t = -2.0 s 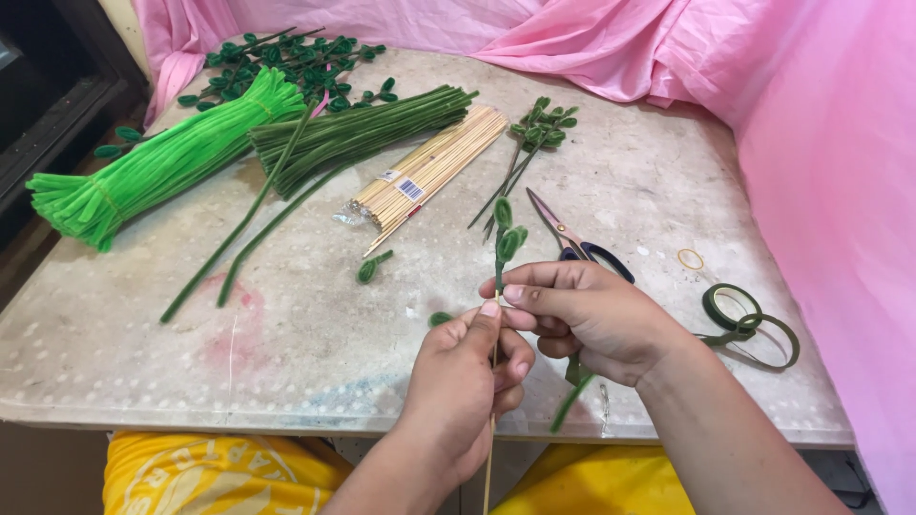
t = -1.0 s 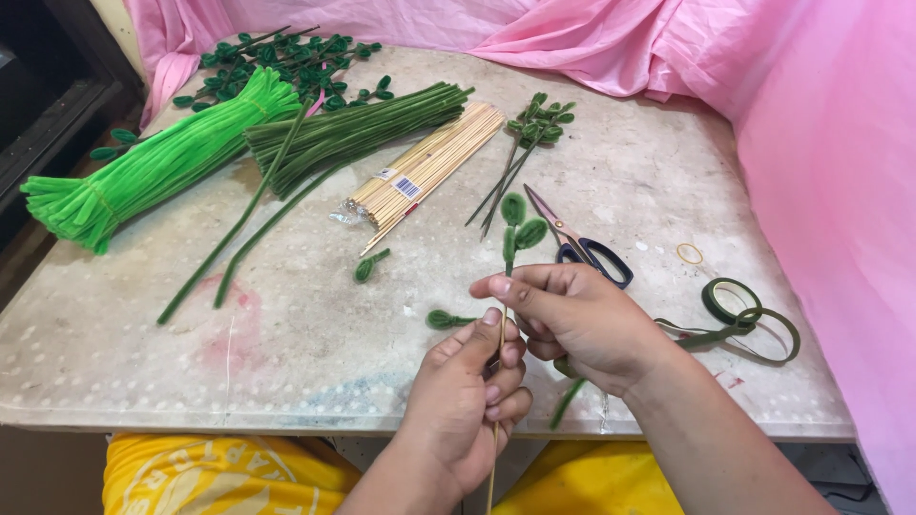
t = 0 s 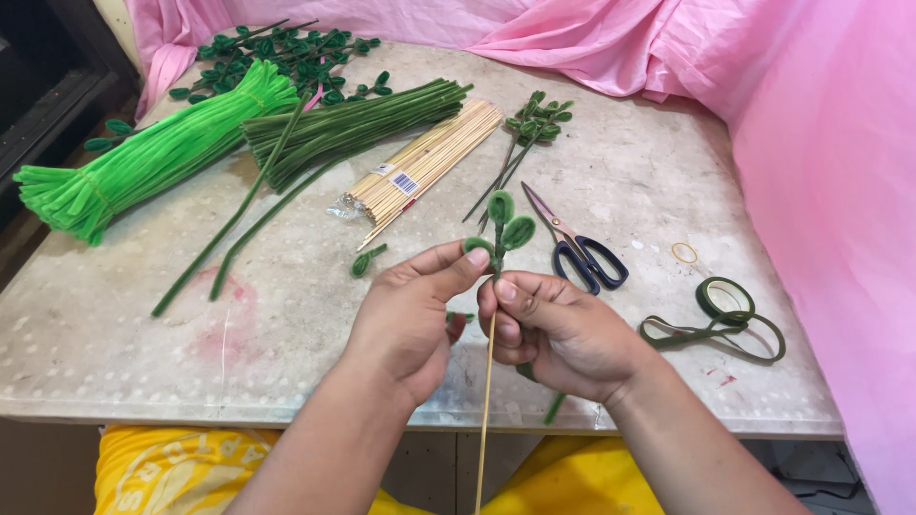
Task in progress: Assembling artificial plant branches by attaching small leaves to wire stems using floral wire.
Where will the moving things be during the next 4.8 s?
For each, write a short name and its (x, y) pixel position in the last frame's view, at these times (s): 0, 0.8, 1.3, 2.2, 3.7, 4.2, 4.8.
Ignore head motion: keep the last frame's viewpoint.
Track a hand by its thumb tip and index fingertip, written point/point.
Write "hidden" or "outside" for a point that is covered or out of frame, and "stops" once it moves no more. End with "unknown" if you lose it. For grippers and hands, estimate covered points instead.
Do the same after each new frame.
wooden skewer stem with green leaves: (492, 318) (465, 283) (370, 271) (429, 269) (359, 247) (421, 265) (427, 306)
small green pipe-cleaner leaf: (459, 316) (430, 313) (417, 311) (484, 216) (493, 256) (522, 217) (533, 215)
left hand: (486, 256)/(488, 248) (476, 315)/(491, 308) (375, 284)/(399, 294) (436, 264)/(450, 273) (375, 247)/(382, 235) (431, 257)/(449, 259) (439, 304)/(453, 296)
right hand: (498, 285)/(490, 313) (479, 243)/(453, 253) (434, 320)/(442, 321) (501, 222)/(500, 212) (502, 268)/(511, 254) (524, 223)/(520, 202) (549, 221)/(547, 217)

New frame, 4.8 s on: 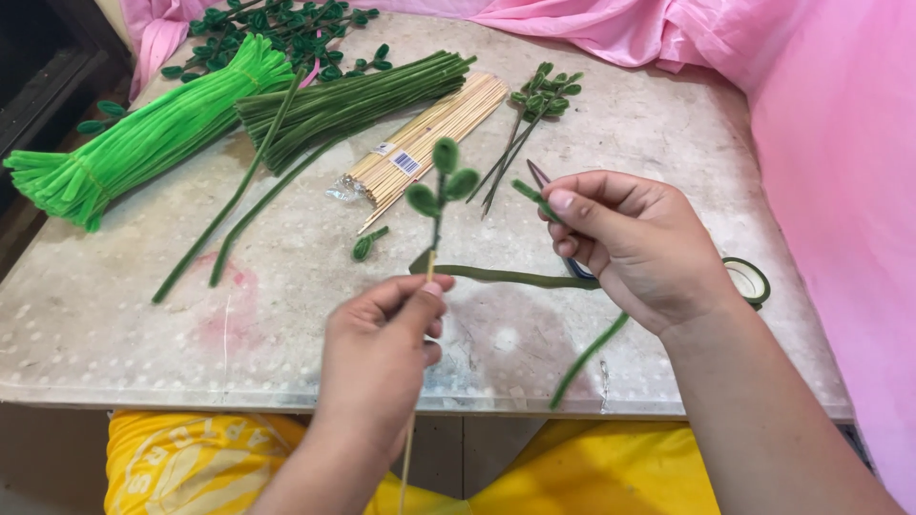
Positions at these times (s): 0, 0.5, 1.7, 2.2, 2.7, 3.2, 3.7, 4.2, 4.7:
wooden skewer stem with green leaves: (428, 293) (368, 271) (410, 275) (444, 253) (451, 251) (438, 257) (431, 265) (412, 258) (455, 260)
small green pipe-cleaner leaf: (538, 199) (568, 194) (568, 209) (539, 213) (503, 222) (523, 197) (470, 216) (483, 210) (497, 198)
left hand: (440, 292)/(455, 283) (381, 269)/(395, 263) (417, 277)/(435, 278) (459, 245)/(479, 248) (485, 239)/(485, 247) (461, 250)/(479, 252) (435, 263)/(467, 275) (416, 249)/(448, 274) (459, 258)/(483, 290)
right hand: (556, 202)/(553, 198) (588, 211)/(593, 196) (572, 213)/(567, 211) (553, 209)/(552, 215) (505, 228)/(501, 227) (545, 190)/(541, 205) (478, 211)/(474, 222) (501, 195)/(495, 224) (525, 184)/(514, 193)

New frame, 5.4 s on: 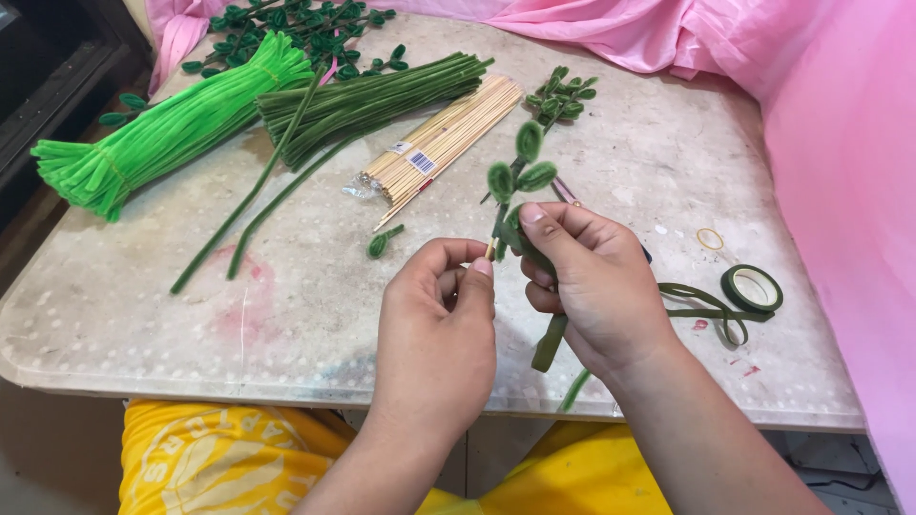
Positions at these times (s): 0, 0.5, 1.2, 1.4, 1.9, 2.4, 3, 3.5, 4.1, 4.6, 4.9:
wooden skewer stem with green leaves: (487, 260) (497, 255) (519, 257) (518, 257) (512, 256) (515, 264) (512, 272) (502, 266) (495, 265) (515, 261) (507, 245)
small green pipe-cleaner leaf: (514, 223) (518, 217) (538, 224) (538, 224) (531, 227) (539, 230) (526, 221) (507, 203) (511, 207) (519, 189) (530, 165)
left hand: (482, 263)/(495, 263) (498, 257)/(510, 240) (532, 247)/(539, 253) (520, 245)/(534, 253) (512, 245)/(528, 263) (519, 253)/(532, 281) (519, 254)/(534, 275) (509, 247)/(504, 256) (497, 255)/(498, 273) (518, 246)/(533, 271) (510, 229)/(525, 238)
right hand: (526, 212)/(524, 229) (534, 207)/(530, 220) (553, 217)/(551, 232) (550, 218)/(546, 228) (539, 224)/(530, 242) (532, 247)/(544, 265) (531, 246)/(504, 246) (515, 227)/(510, 244) (506, 236)/(492, 242) (530, 230)/(500, 230) (536, 216)/(528, 222)

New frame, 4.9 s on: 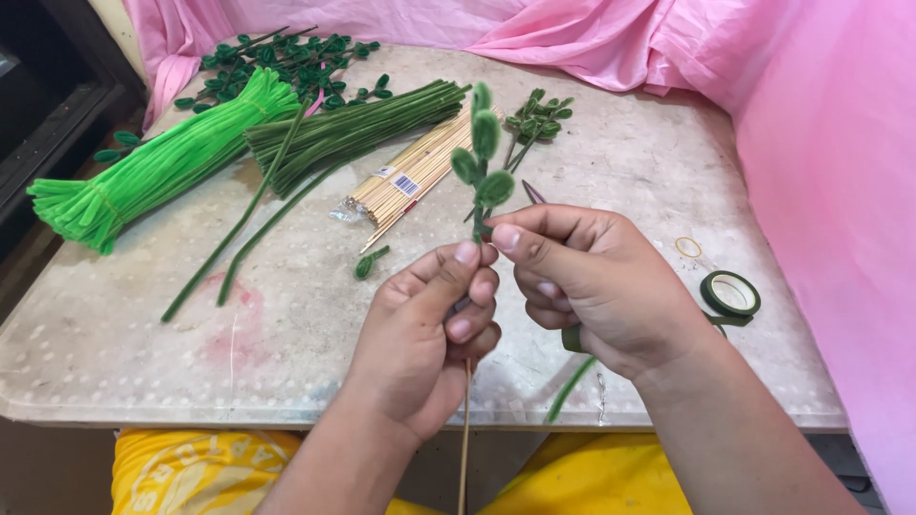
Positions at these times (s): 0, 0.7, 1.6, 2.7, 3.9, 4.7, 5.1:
wooden skewer stem with green leaves: (477, 265) (478, 267) (487, 280) (502, 297) (487, 306) (472, 297) (425, 263)
small green pipe-cleaner leaf: (494, 190) (470, 188) (486, 206) (506, 220) (521, 244) (497, 209) (445, 179)
left hand: (479, 249)/(493, 258) (477, 251)/(488, 255) (488, 278)/(496, 281) (504, 291)/(507, 315) (519, 248)/(549, 241) (467, 316)/(484, 321) (421, 288)/(441, 287)
right hand: (502, 237)/(495, 242) (511, 242)/(507, 247) (518, 259)/(514, 269) (503, 269)/(523, 280) (492, 292)/(509, 305) (488, 274)/(480, 259) (667, 344)/(670, 354)

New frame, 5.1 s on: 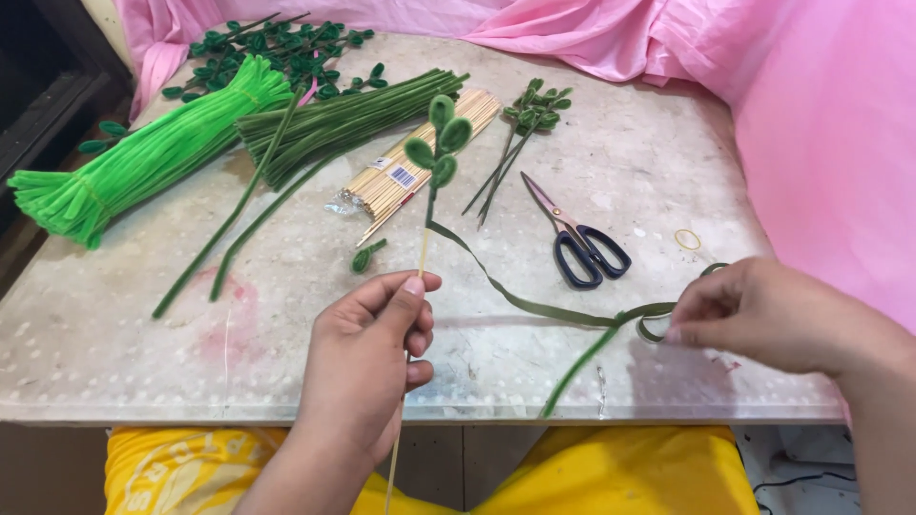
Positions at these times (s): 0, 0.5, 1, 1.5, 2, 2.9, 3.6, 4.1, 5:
wooden skewer stem with green leaves: (424, 257) (402, 265) (473, 242) (485, 258) (481, 253) (438, 257) (487, 258) (481, 253) (431, 281)
small green pipe-cleaner leaf: (444, 170) (418, 183) (472, 141) (513, 166) (491, 152) (395, 164) (489, 163) (498, 159) (415, 197)
short green pipe cleaner: (582, 362) (594, 276) (518, 250) (496, 296) (523, 272) (506, 262) (514, 289) (502, 302) (498, 303)
left hand: (420, 283)/(440, 282) (397, 287)/(420, 289) (498, 247)/(496, 250) (508, 261)/(508, 295) (519, 283)/(508, 288) (478, 251)/(484, 266) (507, 280)/(487, 311) (482, 304)/(446, 318) (489, 300)/(482, 317)
right hand: (670, 339)/(672, 349) (601, 293)/(600, 305) (542, 267)/(541, 270) (501, 259)/(503, 237) (529, 264)/(527, 271) (510, 265)/(519, 275) (520, 283)/(518, 291) (514, 300)/(520, 316) (504, 304)/(505, 313)

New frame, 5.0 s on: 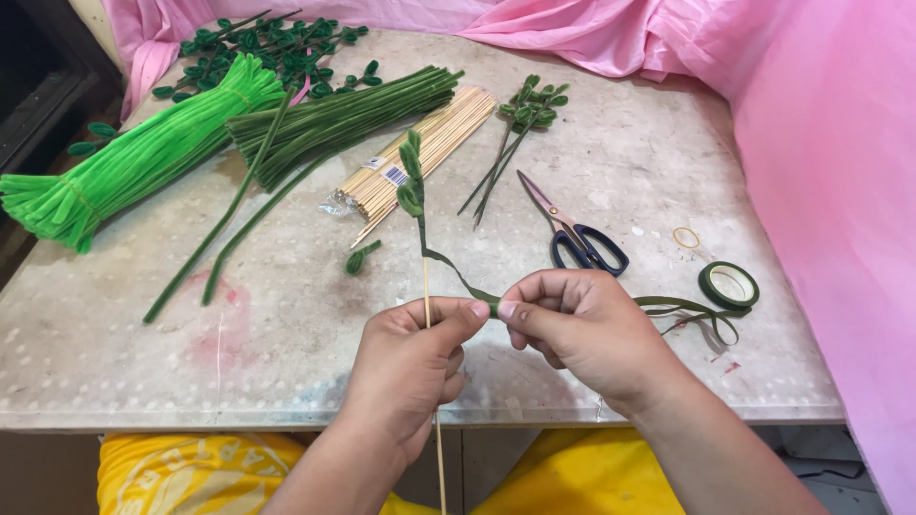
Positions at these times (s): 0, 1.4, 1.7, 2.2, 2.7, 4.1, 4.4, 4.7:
wooden skewer stem with green leaves: (426, 286) (422, 272) (428, 272) (453, 237) (442, 247) (319, 205) (272, 221) (429, 251)
small green pipe-cleaner leaf: (409, 200) (384, 185) (391, 184) (448, 129) (420, 154) (248, 94) (199, 125) (399, 150)
short green pipe cleaner: (495, 308) (513, 216) (526, 215) (510, 331) (517, 327) (664, 216) (729, 200) (624, 225)
left hand: (486, 305)/(478, 322) (483, 272)/(464, 274) (489, 270)/(470, 272) (509, 273)/(496, 273) (498, 273)/(494, 284) (378, 213)/(366, 179) (335, 237)/(327, 201) (492, 254)/(488, 272)
right hand: (502, 309)/(502, 318) (493, 274)/(496, 270) (503, 272)/(504, 266) (516, 282)/(522, 306) (511, 291)/(503, 275) (676, 231)/(673, 229) (735, 223)/(730, 222) (602, 217)/(606, 214)

